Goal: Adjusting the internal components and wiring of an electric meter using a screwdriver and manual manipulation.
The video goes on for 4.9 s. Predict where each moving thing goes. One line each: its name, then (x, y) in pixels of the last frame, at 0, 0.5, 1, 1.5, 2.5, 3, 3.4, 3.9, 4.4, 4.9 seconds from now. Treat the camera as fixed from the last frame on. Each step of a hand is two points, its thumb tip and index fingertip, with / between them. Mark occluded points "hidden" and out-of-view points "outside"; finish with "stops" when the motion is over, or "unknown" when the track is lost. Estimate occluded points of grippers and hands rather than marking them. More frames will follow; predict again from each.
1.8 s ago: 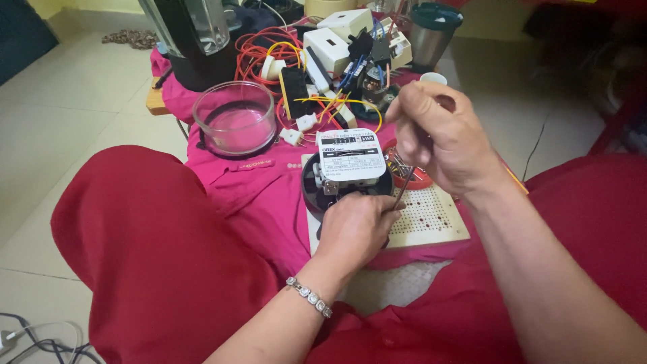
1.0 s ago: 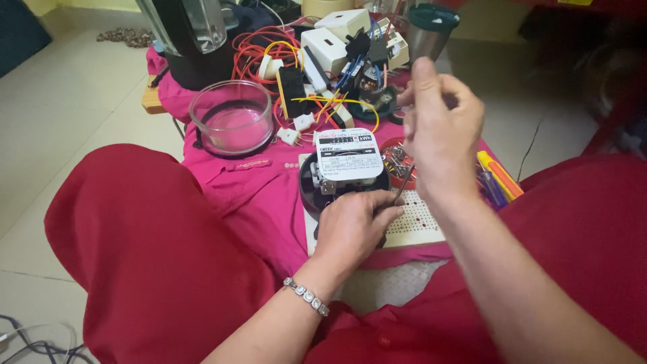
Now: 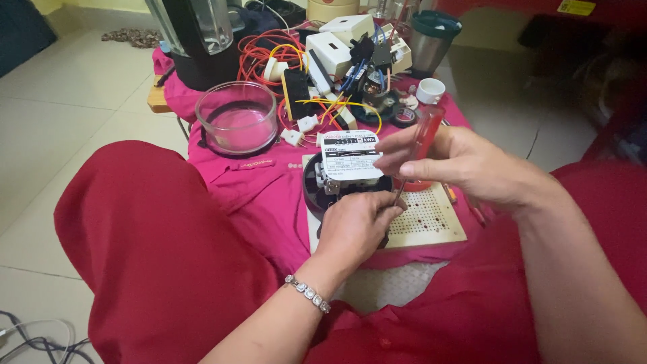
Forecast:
red-handled screwdriver: (418, 155) (401, 155) (416, 154) (418, 149) (416, 153) stops
right hand: (408, 173)/(381, 148) (400, 180)/(381, 129) (398, 168)/(408, 144) (405, 168)/(416, 147) (409, 168)/(408, 146) (413, 166)/(408, 144) (415, 169)/(402, 139) (419, 169)/(403, 136) (419, 166)/(405, 124) (409, 171)/(393, 134)

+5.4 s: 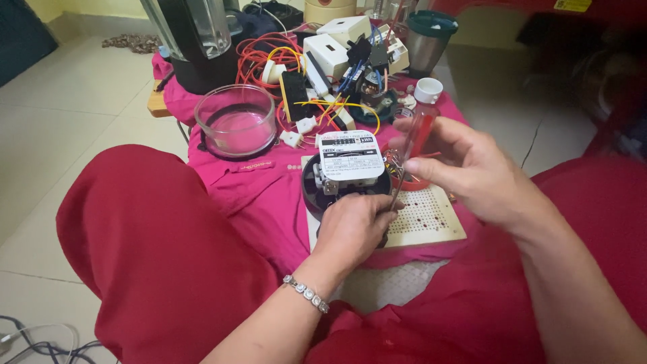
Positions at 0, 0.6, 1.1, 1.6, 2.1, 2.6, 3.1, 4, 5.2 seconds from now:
right hand: (414, 170)/(398, 126) (409, 170)/(392, 137) (404, 174)/(392, 136) (405, 172)/(393, 138) (405, 180)/(392, 141) (402, 182)/(390, 140) (398, 175)/(398, 145) (396, 174)/(410, 154) (407, 162)/(426, 154)

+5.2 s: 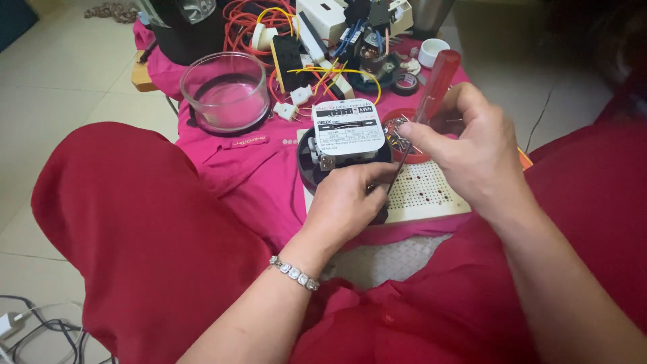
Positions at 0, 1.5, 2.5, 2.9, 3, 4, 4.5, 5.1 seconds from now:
red-handled screwdriver: (420, 119) (404, 122) (400, 122) (403, 121) (409, 125) (404, 123) (403, 124) (378, 111)
left hand: (379, 192)/(396, 171) (390, 189)/(391, 184) (390, 191)/(392, 184) (389, 192)/(390, 184) (389, 192)/(389, 186) (388, 194)/(392, 185) (387, 194)/(391, 185) (387, 177)/(387, 180)
right hand: (407, 131)/(428, 121) (400, 141)/(386, 115) (391, 142)/(392, 124) (389, 139)/(393, 127) (385, 143)/(392, 124) (389, 138)/(394, 119) (390, 143)/(383, 128) (405, 162)/(413, 141)

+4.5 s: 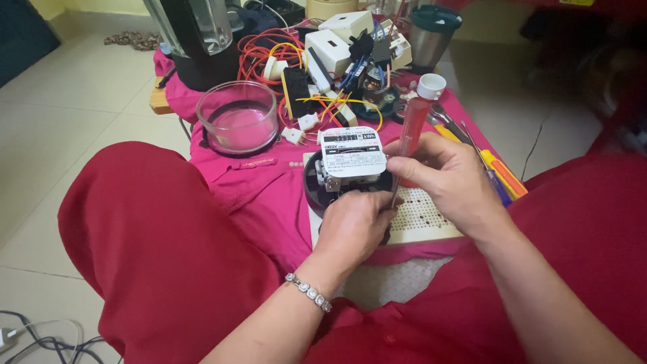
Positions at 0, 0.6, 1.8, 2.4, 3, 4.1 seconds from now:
red-handled screwdriver: (406, 151) (383, 138) (420, 120) (422, 121) (427, 123) (465, 183)
left hand: (390, 215)/(394, 207) (391, 199)/(391, 202) (392, 191)/(392, 196) (392, 191)/(392, 195) (392, 190)/(392, 194) (316, 151)/(315, 151)
right hand: (395, 168)/(388, 154) (407, 186)/(415, 167) (398, 224)/(395, 223) (402, 216)/(398, 223) (406, 199)/(395, 182) (460, 185)/(465, 176)

